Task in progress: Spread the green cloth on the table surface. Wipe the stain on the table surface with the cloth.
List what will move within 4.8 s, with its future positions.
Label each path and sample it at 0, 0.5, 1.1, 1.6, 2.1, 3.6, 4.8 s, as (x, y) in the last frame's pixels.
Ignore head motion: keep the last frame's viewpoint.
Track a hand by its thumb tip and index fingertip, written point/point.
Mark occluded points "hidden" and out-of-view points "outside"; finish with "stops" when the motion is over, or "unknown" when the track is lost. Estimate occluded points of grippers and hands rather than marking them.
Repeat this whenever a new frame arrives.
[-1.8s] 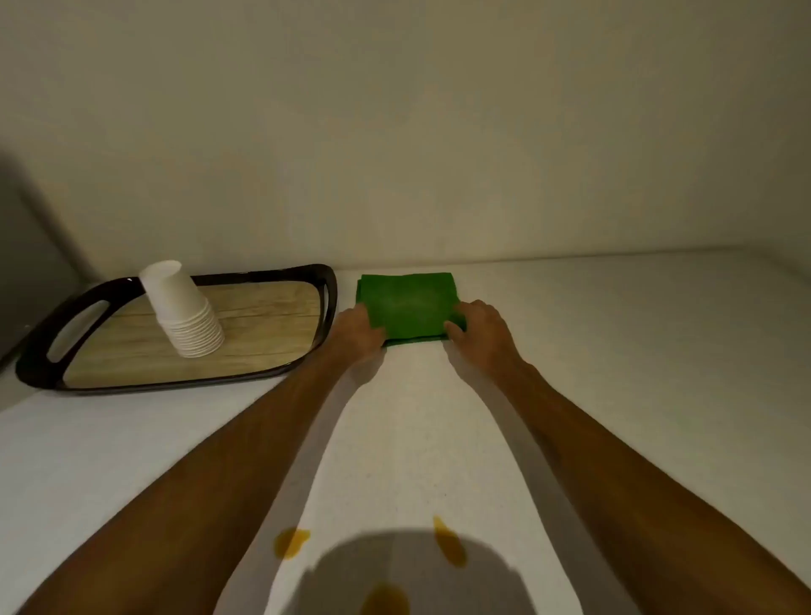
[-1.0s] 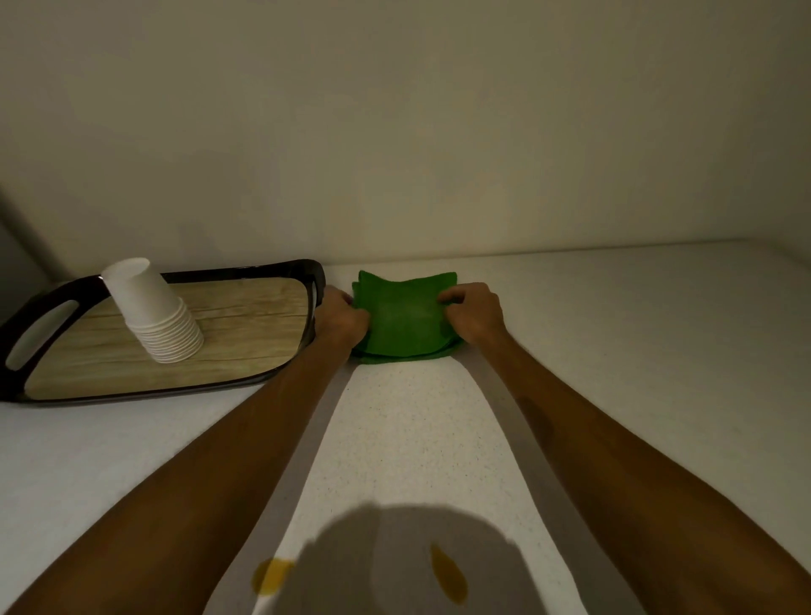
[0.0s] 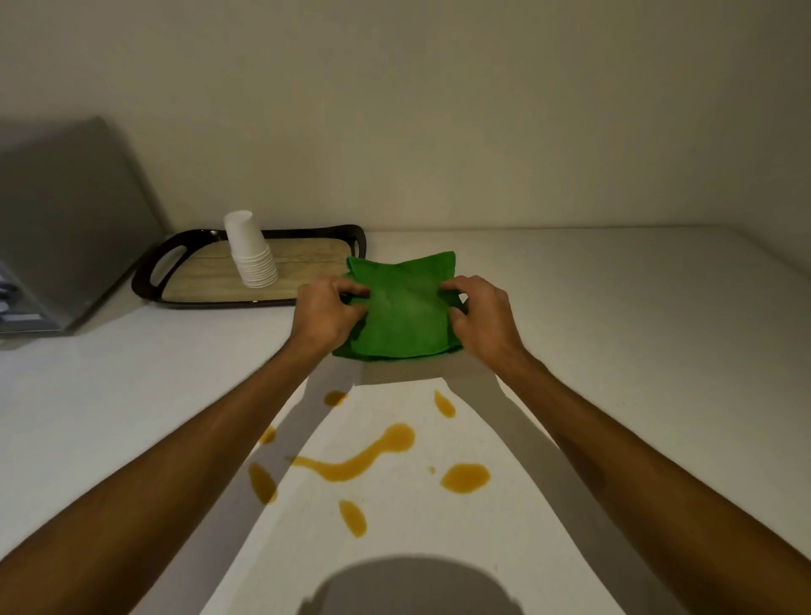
green cloth: (403, 309) (416, 380) (372, 475) (272, 476) (260, 484) (284, 453) (365, 461)
left hand: (365, 303)/(364, 286) (372, 378)/(372, 357) (309, 472)/(318, 448) (206, 487)/(210, 459) (188, 482)/(170, 431) (166, 486)/(159, 440) (183, 494)/(180, 445)
right hand: (462, 311)/(447, 284) (492, 387)/(481, 354) (436, 483)/(433, 455) (341, 463)/(334, 442) (239, 487)/(257, 427) (208, 479)/(239, 416) (293, 468)/(331, 411)

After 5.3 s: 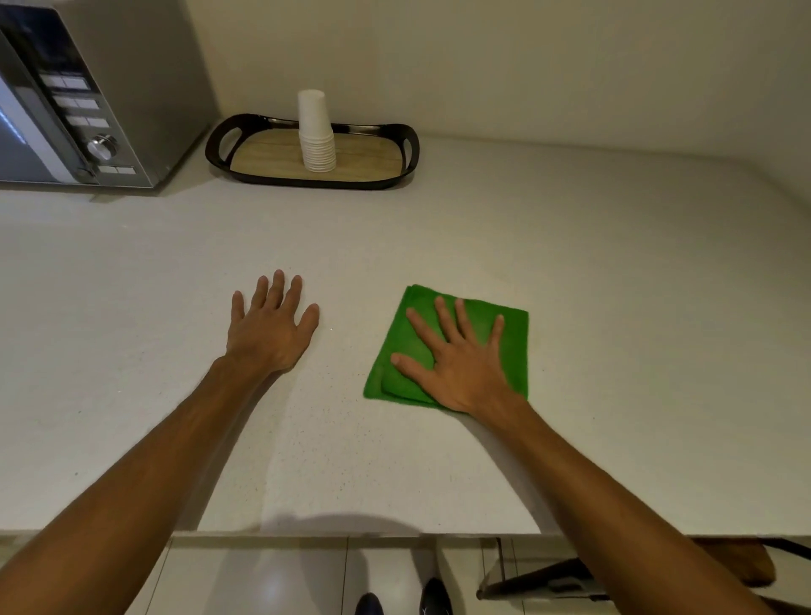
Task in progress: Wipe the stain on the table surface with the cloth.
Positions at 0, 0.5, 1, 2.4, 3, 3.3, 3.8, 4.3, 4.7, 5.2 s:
green cloth: (454, 349) (467, 288) (487, 351) (512, 294) (560, 338) (508, 336) (553, 352) (491, 335) (533, 325) (451, 339)
left hand: (314, 305)/(297, 275) (352, 309)/(333, 277) (396, 314)/(383, 280) (436, 314)/(418, 282) (438, 316)/(419, 282) (430, 308)/(418, 283) (424, 322)/(409, 291) (395, 321)/(376, 287) (393, 324)/(373, 289) (369, 314)/(360, 283)
right hand: (394, 355)/(411, 307) (417, 285)/(435, 256) (430, 349)/(450, 305) (467, 290)/(479, 261) (507, 337)/(518, 299) (457, 337)/(468, 296) (493, 352)/(514, 310) (431, 340)/(453, 297) (475, 321)/(503, 286) (391, 349)/(408, 298)

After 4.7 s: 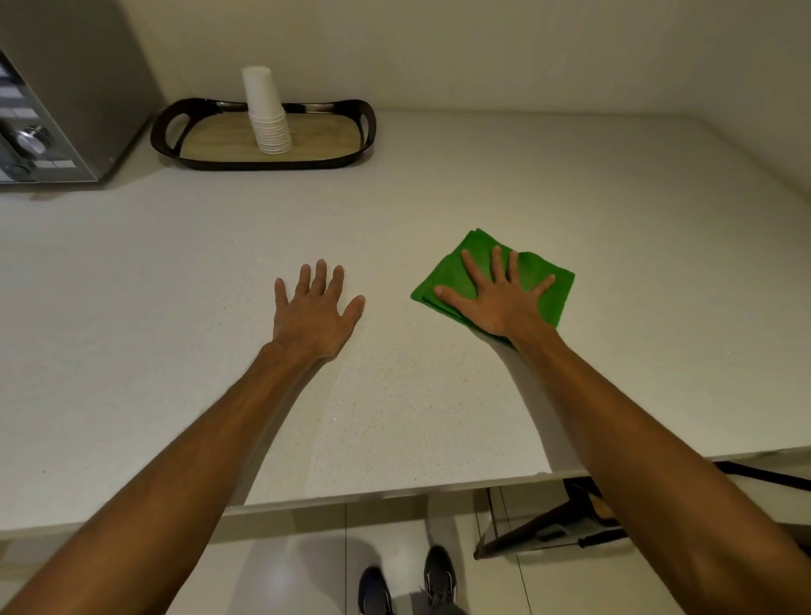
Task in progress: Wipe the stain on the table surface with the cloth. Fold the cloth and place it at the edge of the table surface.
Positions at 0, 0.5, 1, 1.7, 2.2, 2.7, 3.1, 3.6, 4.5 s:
green cloth: (495, 287) (417, 307) (436, 252) (380, 323) (366, 268) (367, 314) (373, 320) (375, 319) (435, 186)
left hand: (358, 297)/(336, 265) (333, 289)/(323, 260) (322, 290)/(297, 260) (267, 289)/(258, 263) (258, 293)/(254, 265) (290, 275)/(284, 255) (335, 299)/(307, 283) (331, 301)/(340, 283) (399, 172)/(408, 159)
right hand: (438, 286)/(465, 252) (358, 321)/(372, 271) (384, 257)/(402, 225) (316, 344)/(332, 289) (307, 274)/(335, 239) (313, 340)/(325, 284) (421, 303)/(438, 289) (437, 309)/(427, 292) (480, 168)/(472, 168)

